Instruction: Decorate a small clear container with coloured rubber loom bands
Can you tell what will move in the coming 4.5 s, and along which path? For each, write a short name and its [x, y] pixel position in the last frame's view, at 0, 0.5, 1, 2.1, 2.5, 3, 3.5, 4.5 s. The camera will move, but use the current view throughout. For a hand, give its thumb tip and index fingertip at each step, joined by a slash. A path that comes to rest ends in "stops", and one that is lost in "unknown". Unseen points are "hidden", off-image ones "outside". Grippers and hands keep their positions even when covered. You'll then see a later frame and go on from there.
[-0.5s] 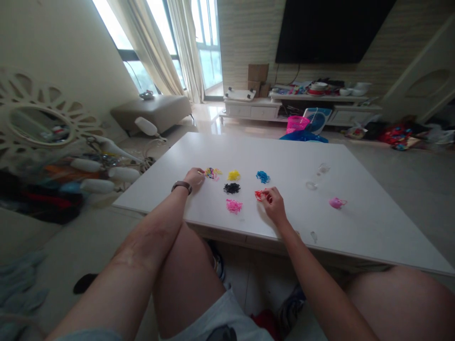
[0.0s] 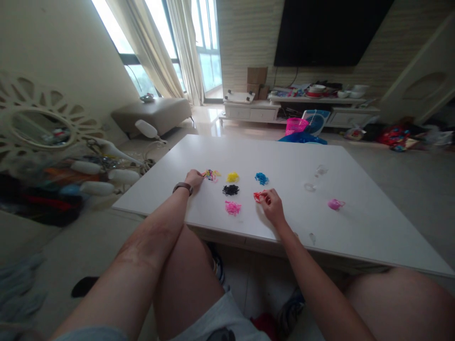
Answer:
orange loom band: hidden hidden hidden [254, 192] [257, 194] [254, 194] [266, 195] [258, 193]
left hand: [206, 181]/[203, 179] [207, 177]/[204, 176] [225, 180]/[224, 178] [250, 196]/[254, 194] [249, 191]/[249, 193] [256, 194]/[254, 196] [246, 185]/[246, 187] [257, 193]/[255, 194]

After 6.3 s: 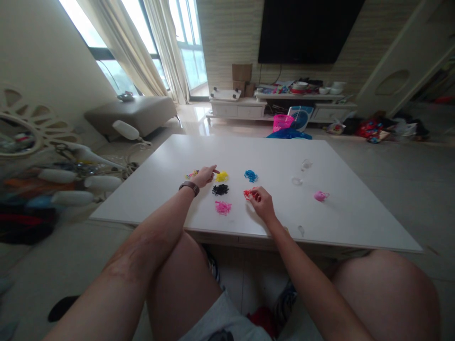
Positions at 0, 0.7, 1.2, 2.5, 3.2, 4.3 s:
left hand: [217, 167]/[220, 174] [240, 194]/[248, 191] [246, 198]/[251, 198] [249, 191]/[247, 192] [250, 190]/[248, 191] [246, 193]/[247, 193]

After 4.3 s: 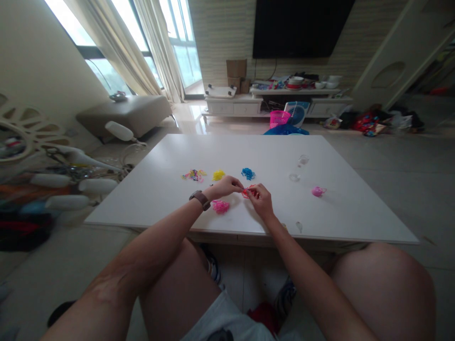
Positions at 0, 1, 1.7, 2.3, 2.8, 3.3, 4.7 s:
left hand: [243, 191]/[244, 191] [243, 189]/[243, 190] [245, 187]/[244, 188] [245, 186]/[243, 190] [236, 182]/[239, 181] [233, 182]/[234, 178] [243, 183]/[243, 183]
right hand: [247, 191]/[248, 193] [247, 191]/[248, 196] [252, 189]/[252, 194] [249, 190]/[250, 192] [256, 186]/[254, 188] [250, 171]/[251, 174] [244, 187]/[242, 190]

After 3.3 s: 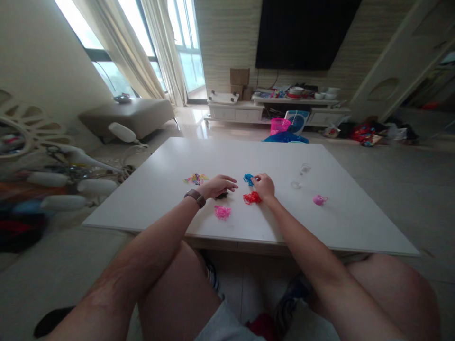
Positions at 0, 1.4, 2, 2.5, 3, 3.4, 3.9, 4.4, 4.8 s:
yellow loom band: hidden [244, 193] [244, 193] [244, 191] [220, 184] hidden hidden hidden hidden
left hand: [237, 188]/[237, 184] [246, 190]/[246, 190] [242, 193]/[241, 194] [240, 190]/[239, 190] [219, 187]/[219, 188] [224, 182]/[221, 187] [246, 183]/[246, 191] [248, 190]/[245, 200] [238, 196]/[238, 195]
right hand: [253, 178]/[254, 181] [247, 194]/[245, 197] [248, 194]/[246, 197] [249, 193]/[247, 196] [248, 194]/[247, 196] [248, 195]/[246, 197] [238, 201]/[237, 201] [239, 201]/[238, 204] [245, 195]/[244, 198]

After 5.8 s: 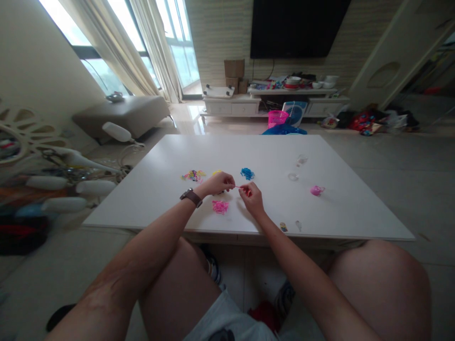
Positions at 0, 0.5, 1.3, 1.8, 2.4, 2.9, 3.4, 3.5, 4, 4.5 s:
pink loom band: [237, 188] [237, 187] [238, 187] [238, 188] [237, 187] [238, 188] [229, 200] [228, 201] hidden hidden
left hand: [235, 187]/[233, 189] [234, 188]/[234, 189] [234, 187]/[234, 188] [233, 188]/[234, 186] [235, 188]/[235, 189] [236, 189]/[235, 190] [217, 174]/[217, 174] [209, 171]/[209, 171] [208, 179]/[210, 179] [208, 179]/[209, 179]
right hand: [241, 189]/[241, 190] [241, 189]/[241, 192] [242, 189]/[242, 192] [241, 188]/[241, 191] [241, 189]/[240, 191] [240, 190]/[239, 191] [230, 201]/[229, 201] stops

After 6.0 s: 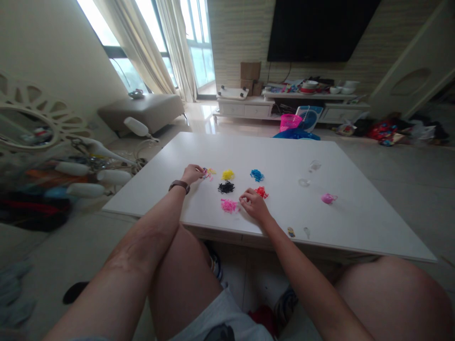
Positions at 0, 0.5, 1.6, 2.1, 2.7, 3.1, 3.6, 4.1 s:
left hand: [208, 175]/[204, 175] [213, 176]/[211, 175] [228, 181]/[227, 182] [229, 181]/[228, 182] [240, 196]/[242, 192] [239, 195]/[241, 192] [235, 194]/[238, 189] [226, 184]/[229, 180]
right hand: [241, 199]/[240, 203] [241, 199]/[240, 202] [240, 200]/[240, 203] [241, 198]/[240, 201] [243, 195]/[241, 192] [246, 192]/[245, 195] stops

